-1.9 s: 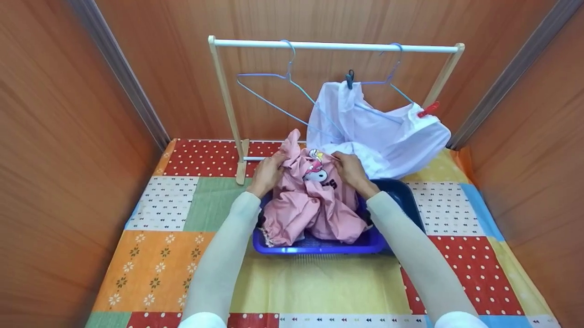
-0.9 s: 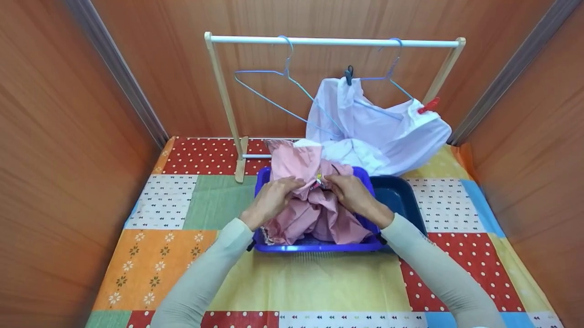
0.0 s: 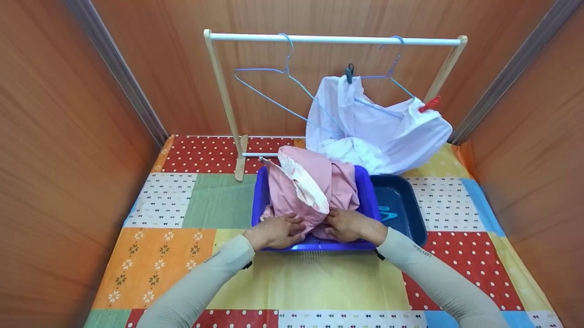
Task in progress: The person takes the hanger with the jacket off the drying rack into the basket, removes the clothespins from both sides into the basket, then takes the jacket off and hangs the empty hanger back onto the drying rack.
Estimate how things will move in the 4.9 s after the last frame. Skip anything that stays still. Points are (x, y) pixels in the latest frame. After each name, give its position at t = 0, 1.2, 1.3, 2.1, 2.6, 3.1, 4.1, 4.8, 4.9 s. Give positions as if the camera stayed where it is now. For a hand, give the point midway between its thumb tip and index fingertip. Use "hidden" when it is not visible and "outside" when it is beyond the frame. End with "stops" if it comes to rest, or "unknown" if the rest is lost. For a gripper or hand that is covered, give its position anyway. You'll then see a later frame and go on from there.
left hand: (301, 232) (283, 185) (282, 182) (298, 167) (298, 167) (294, 172) (290, 160) (288, 182) (288, 184)
right hand: (318, 225) (333, 179) (333, 175) (323, 165) (322, 166) (324, 165) (331, 153) (331, 165) (328, 167)

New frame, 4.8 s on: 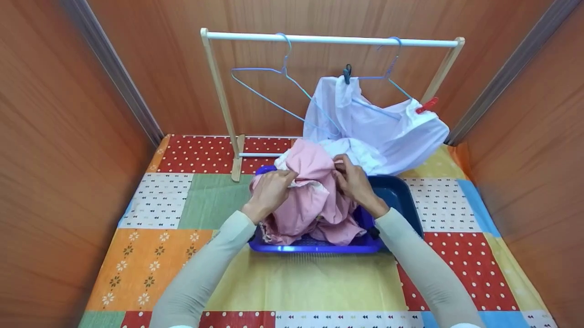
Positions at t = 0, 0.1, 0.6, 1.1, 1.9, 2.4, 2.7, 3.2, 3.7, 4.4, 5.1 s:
left hand: (286, 183) (286, 185) (295, 203) (297, 221) unknown
right hand: (328, 166) (325, 167) (314, 197) (310, 211) (312, 219) (312, 216) (315, 207) (321, 179) (321, 161) (317, 168) (320, 163)

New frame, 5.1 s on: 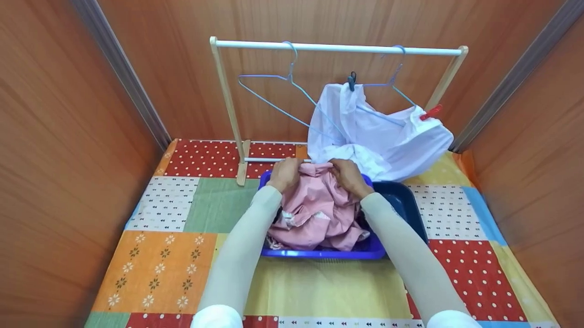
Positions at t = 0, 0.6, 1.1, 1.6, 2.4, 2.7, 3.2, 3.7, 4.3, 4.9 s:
left hand: (295, 168) (297, 169) (298, 187) (303, 210) (303, 231) (303, 235) (303, 238) (303, 221) (299, 201) (274, 187)
right hand: (325, 168) (325, 164) (319, 180) (311, 203) (310, 224) (310, 227) (309, 230) (313, 217) (317, 206) (330, 191)

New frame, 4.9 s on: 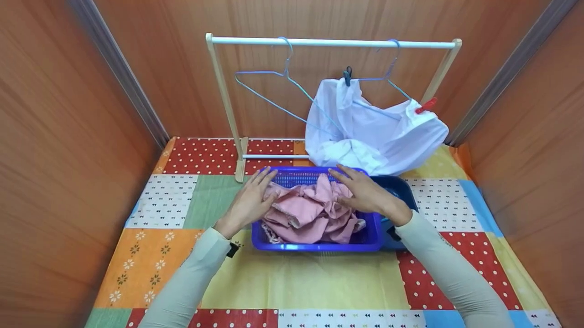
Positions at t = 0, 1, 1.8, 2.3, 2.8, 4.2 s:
left hand: (272, 181) (252, 210) stops
right hand: (328, 185) (347, 156) (384, 128) (412, 116) (430, 114) (416, 123)

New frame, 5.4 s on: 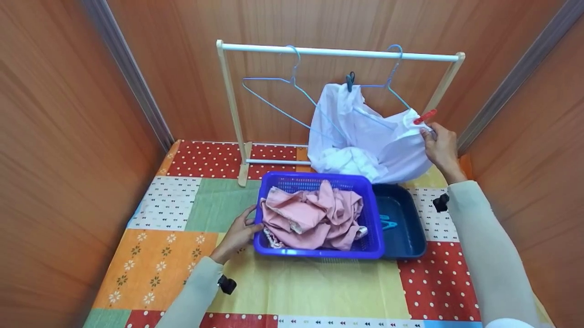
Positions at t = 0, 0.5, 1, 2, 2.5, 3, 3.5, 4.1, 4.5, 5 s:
white jacket pinned on a blue hanger: (369, 138) (368, 136) (364, 139) (357, 151) (355, 156) (352, 159) (352, 158) (352, 159) (350, 158) (340, 157)
right hand: (419, 129) (421, 127) (418, 133) (404, 151) (397, 160) (393, 168) (390, 177) (389, 181) (385, 179) (379, 177)

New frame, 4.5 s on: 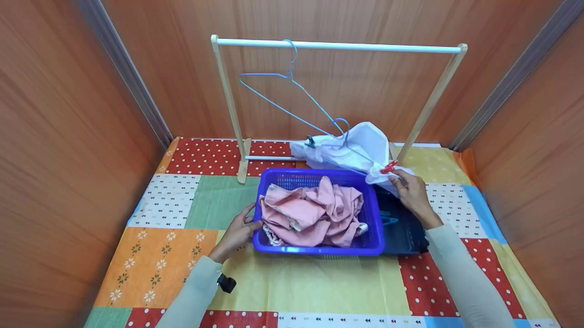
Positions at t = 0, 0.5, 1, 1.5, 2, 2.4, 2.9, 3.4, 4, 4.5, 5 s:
white jacket pinned on a blue hanger: (349, 154) (339, 153) (328, 152) (320, 154) (317, 155) (313, 160) (315, 172) (315, 175) stops
left hand: (255, 212) (254, 212) (254, 212) (254, 212) (254, 212) (254, 212) (253, 212) (254, 212) (253, 212) (254, 212) (236, 192)
right hand: (385, 175) (379, 173) (374, 170) (369, 170) (371, 168) (369, 174) (361, 186) (357, 188) (354, 191) stops

